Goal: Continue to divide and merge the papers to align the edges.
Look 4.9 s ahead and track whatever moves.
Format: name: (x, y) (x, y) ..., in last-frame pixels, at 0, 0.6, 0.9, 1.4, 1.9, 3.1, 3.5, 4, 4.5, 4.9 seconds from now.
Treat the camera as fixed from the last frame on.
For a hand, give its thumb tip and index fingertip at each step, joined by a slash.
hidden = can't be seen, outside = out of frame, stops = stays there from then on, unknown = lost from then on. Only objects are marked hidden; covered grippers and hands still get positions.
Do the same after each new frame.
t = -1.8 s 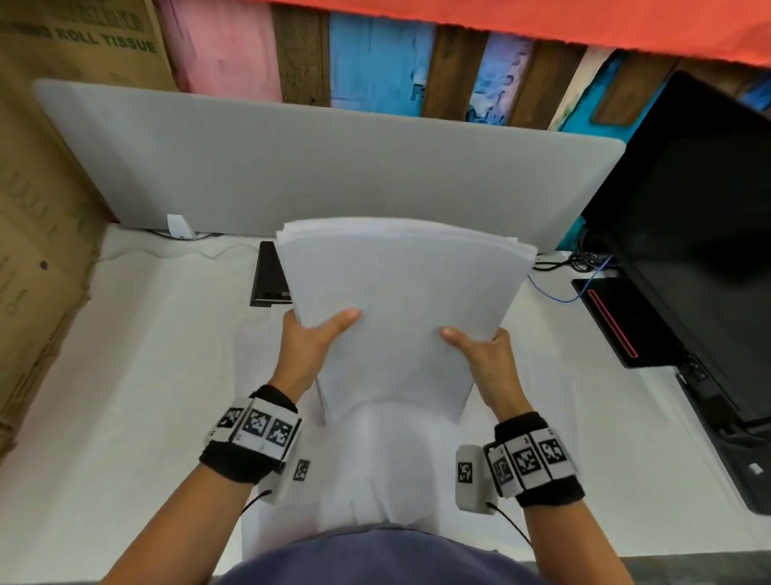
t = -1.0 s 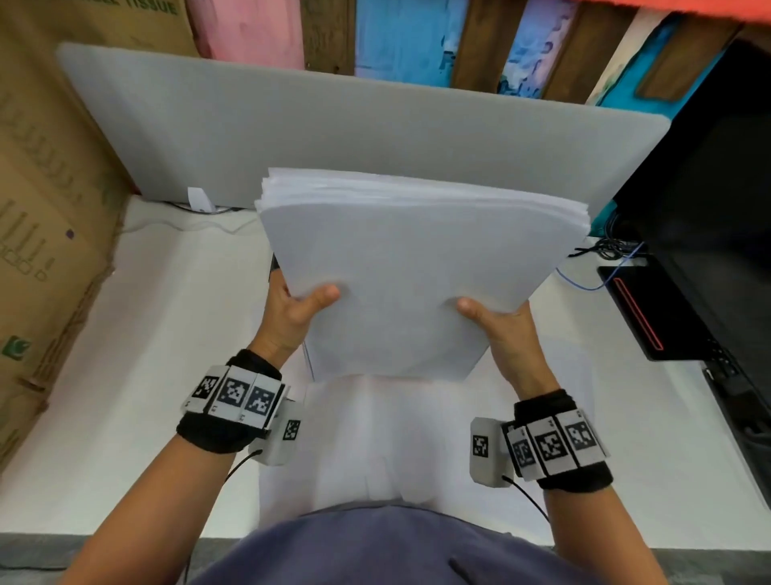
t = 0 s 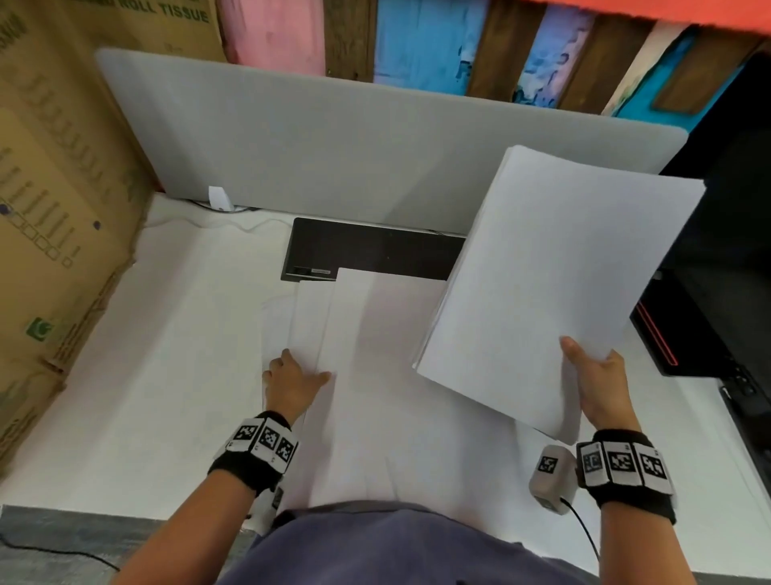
thick stack of white paper: (552, 287) (567, 301) (577, 300) (558, 306) (564, 304) (558, 297) (557, 301) (551, 300) (448, 322) (442, 323)
bunch of loose white sheets: (373, 374) (404, 348) (373, 316) (406, 335) (360, 306) (362, 301) (286, 233) (271, 193) (432, 285) (426, 286)
left hand: (330, 372)/(285, 352) (369, 373)/(352, 359) (333, 345)/(318, 338) (398, 372)/(376, 349) (313, 342)/(302, 334) (321, 328)/(314, 323) (246, 294)/(240, 291) (252, 268)/(239, 264) (372, 298)/(376, 292) (378, 322)/(367, 292)
right hand: (563, 336)/(567, 325) (582, 344)/(588, 334) (590, 345)/(596, 336) (573, 347)/(576, 342) (590, 345)/(591, 338) (595, 334)/(594, 331) (595, 338)/(595, 334) (583, 331)/(583, 326) (532, 342)/(516, 338) (553, 298)/(505, 296)

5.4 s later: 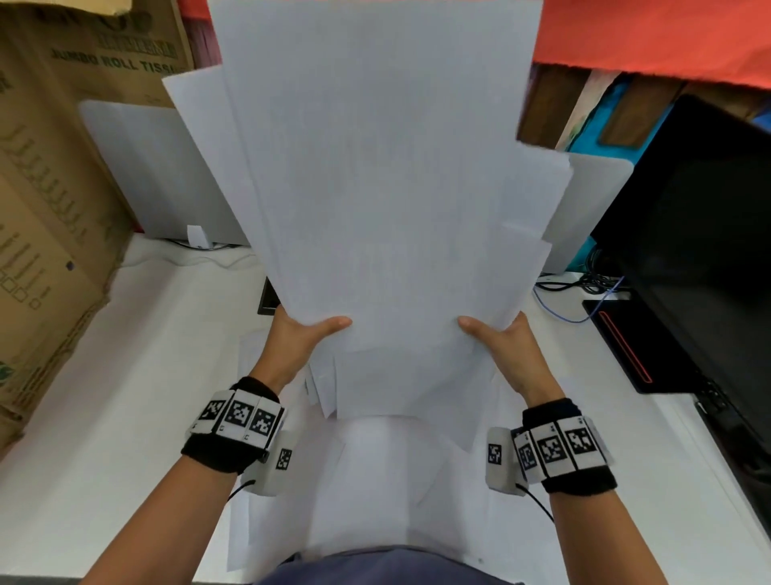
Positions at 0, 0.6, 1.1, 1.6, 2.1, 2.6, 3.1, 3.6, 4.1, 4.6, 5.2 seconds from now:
thick stack of white paper: (392, 265) (413, 311) (420, 322) (415, 326) (413, 329) (405, 334) (400, 336) (415, 249) (403, 291) (397, 345) (389, 284)
left hand: (347, 322)/(331, 285) (324, 215)/(307, 194) (302, 161)/(327, 168) (313, 201)/(329, 200) (323, 229)/(318, 217) (361, 296)/(337, 271) (348, 304)/(314, 273) (358, 344)/(336, 316) (327, 304)/(340, 306) (324, 327)/(335, 312) (355, 356)/(335, 337)
right hand: (459, 318)/(466, 296) (508, 216)/(491, 225) (558, 184)/(527, 183) (516, 221)/(509, 213) (510, 248)/(511, 223) (438, 332)/(453, 307) (442, 342)/(455, 316) (455, 313)/(464, 304) (442, 350)/(447, 336) (435, 356)/(447, 333) (440, 320)/(441, 309)

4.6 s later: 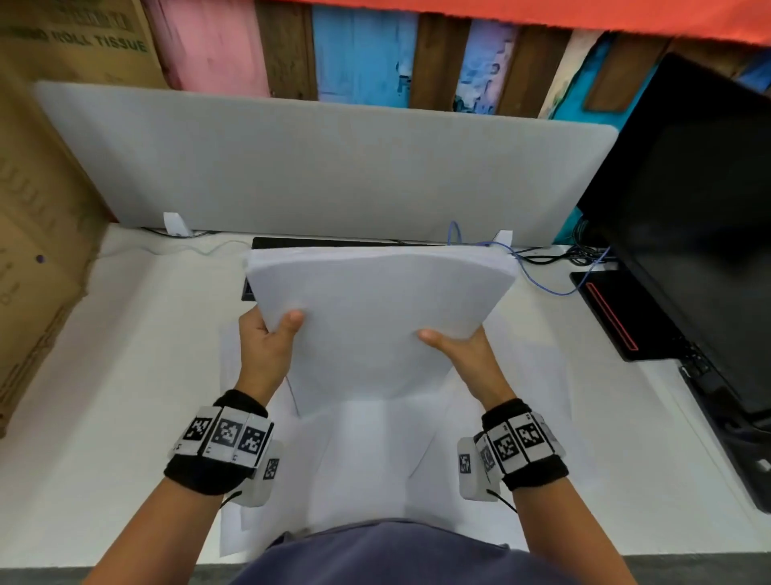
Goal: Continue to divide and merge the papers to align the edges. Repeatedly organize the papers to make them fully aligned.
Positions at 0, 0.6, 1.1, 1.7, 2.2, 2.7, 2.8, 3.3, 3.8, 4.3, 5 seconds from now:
thick stack of white paper: (376, 323) (368, 262) (342, 249) (312, 327) (295, 358) (284, 338) (278, 338) (298, 335) (279, 335) (261, 328) (343, 297)
bunch of loose white sheets: hidden hidden hidden (444, 365) (417, 360) (419, 356) (439, 368) (453, 377) (444, 379) (555, 260) (364, 282)
left hand: (294, 306)/(309, 292) (336, 337)/(317, 319) (301, 333)/(301, 320) (268, 362)/(269, 347) (255, 390)/(257, 381) (245, 372)/(248, 363) (238, 373)/(241, 364) (261, 369)/(263, 358) (246, 370)/(246, 358) (232, 365)/(231, 352) (269, 337)/(287, 329)
right hand: (418, 333)/(428, 310) (421, 297)/(422, 286) (405, 322)/(409, 299) (463, 369)/(486, 368) (427, 384)/(453, 382) (436, 362)/(448, 366) (477, 366)/(493, 368) (473, 384)/(501, 376) (463, 386)/(485, 381) (581, 300)/(595, 301) (414, 295)/(423, 277)

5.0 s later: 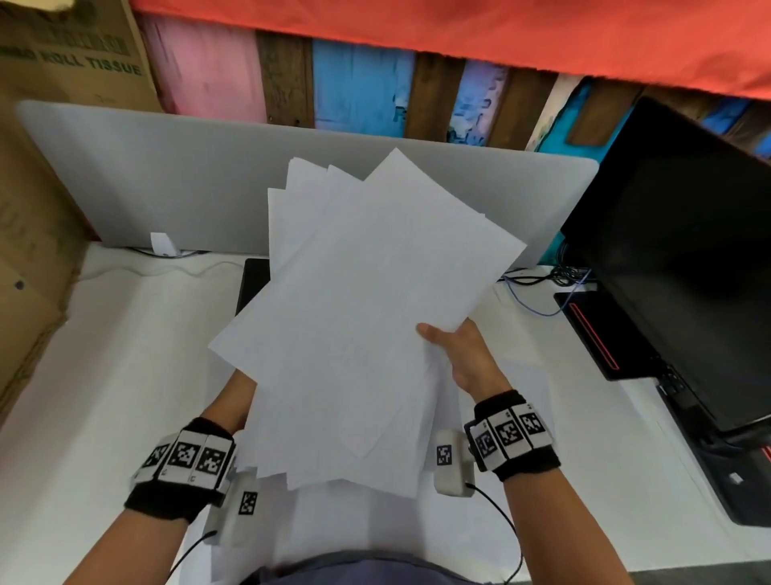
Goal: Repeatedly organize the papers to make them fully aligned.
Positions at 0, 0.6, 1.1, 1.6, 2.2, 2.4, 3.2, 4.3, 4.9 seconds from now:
thick stack of white paper: (343, 326) (373, 323) (375, 320) (373, 325) (370, 325) (378, 314) (375, 316) (379, 301) (491, 319)
bunch of loose white sheets: hidden hidden hidden hidden hidden hidden hidden (288, 453) (301, 415)
left hand: (270, 368)/(288, 359) (310, 331)/(305, 302) (284, 244)/(290, 231) (304, 219)/(280, 197) (332, 316)/(314, 286) (341, 317)/(326, 295) (289, 241)/(278, 223) (309, 349)/(293, 336) (288, 415)/(210, 414)
right hand: (416, 326)/(423, 307) (419, 346)/(431, 328) (464, 243)/(451, 247) (457, 233)/(462, 225) (411, 341)/(430, 328) (402, 351)/(417, 335) (453, 248)/(447, 245) (423, 331)/(423, 325) (514, 349)/(517, 343)

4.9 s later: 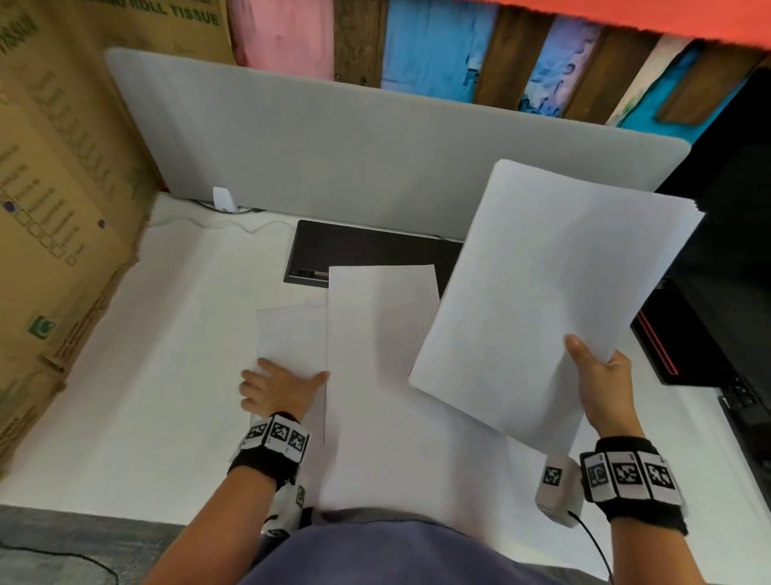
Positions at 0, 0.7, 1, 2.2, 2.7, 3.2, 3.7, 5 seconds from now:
thick stack of white paper: (548, 302) (532, 289) (536, 297) (550, 307) (448, 301) (397, 315) (373, 314) (330, 311)
bunch of loose white sheets: (343, 374) (356, 380) (373, 379) (322, 262) hidden hidden hidden hidden
bunch of loose white sheets: hidden hidden hidden hidden hidden (580, 425) (580, 425) (615, 255)
left hand: (329, 373)/(258, 361) (336, 372)/(289, 350) (398, 359)/(353, 339) (282, 298)/(278, 286) (394, 295)/(375, 266) (339, 276)/(319, 252) (341, 313)/(320, 286) (298, 343)/(295, 330)
right hand: (571, 335)/(573, 329) (553, 321)/(555, 313) (557, 327)/(558, 320) (590, 326)/(587, 316) (536, 281)/(506, 293) (445, 293)/(460, 276) (413, 327)/(421, 305) (616, 314)/(625, 301)

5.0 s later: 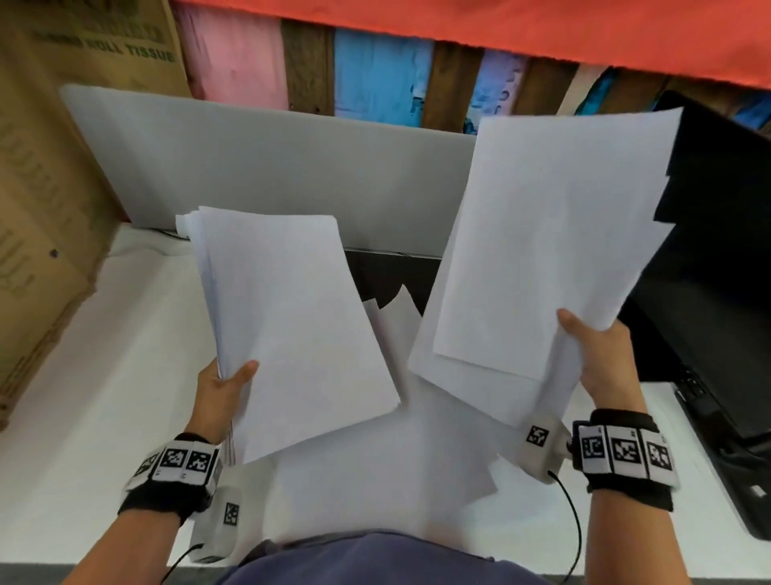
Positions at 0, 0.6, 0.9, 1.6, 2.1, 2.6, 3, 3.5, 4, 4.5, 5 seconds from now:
thick stack of white paper: (289, 328) (320, 329) (350, 319) (364, 316) (367, 329) (374, 331) (373, 334) (364, 322) (381, 329) (374, 312) (390, 312)
bunch of loose white sheets: (542, 253) (388, 316) (381, 301) hidden hidden hidden hidden hidden hidden hidden hidden
left hand: (256, 361)/(254, 349) (293, 361)/(301, 354) (269, 308)/(296, 310) (311, 283)/(295, 257) (287, 252)/(266, 227) (286, 228)/(270, 220) (257, 245)/(270, 230) (308, 316)/(281, 297) (305, 313)/(289, 287) (278, 283)/(288, 275) (324, 351)/(317, 336)
right hand: (558, 311)/(567, 300) (415, 321)/(425, 311) (409, 326)/(419, 303) (415, 272)/(440, 236) (442, 262)/(443, 245) (465, 239)/(446, 244) (472, 251)/(443, 246) (415, 317)/(427, 302) (430, 325)/(438, 293) (430, 305)/(441, 285) (435, 333)/(434, 325)

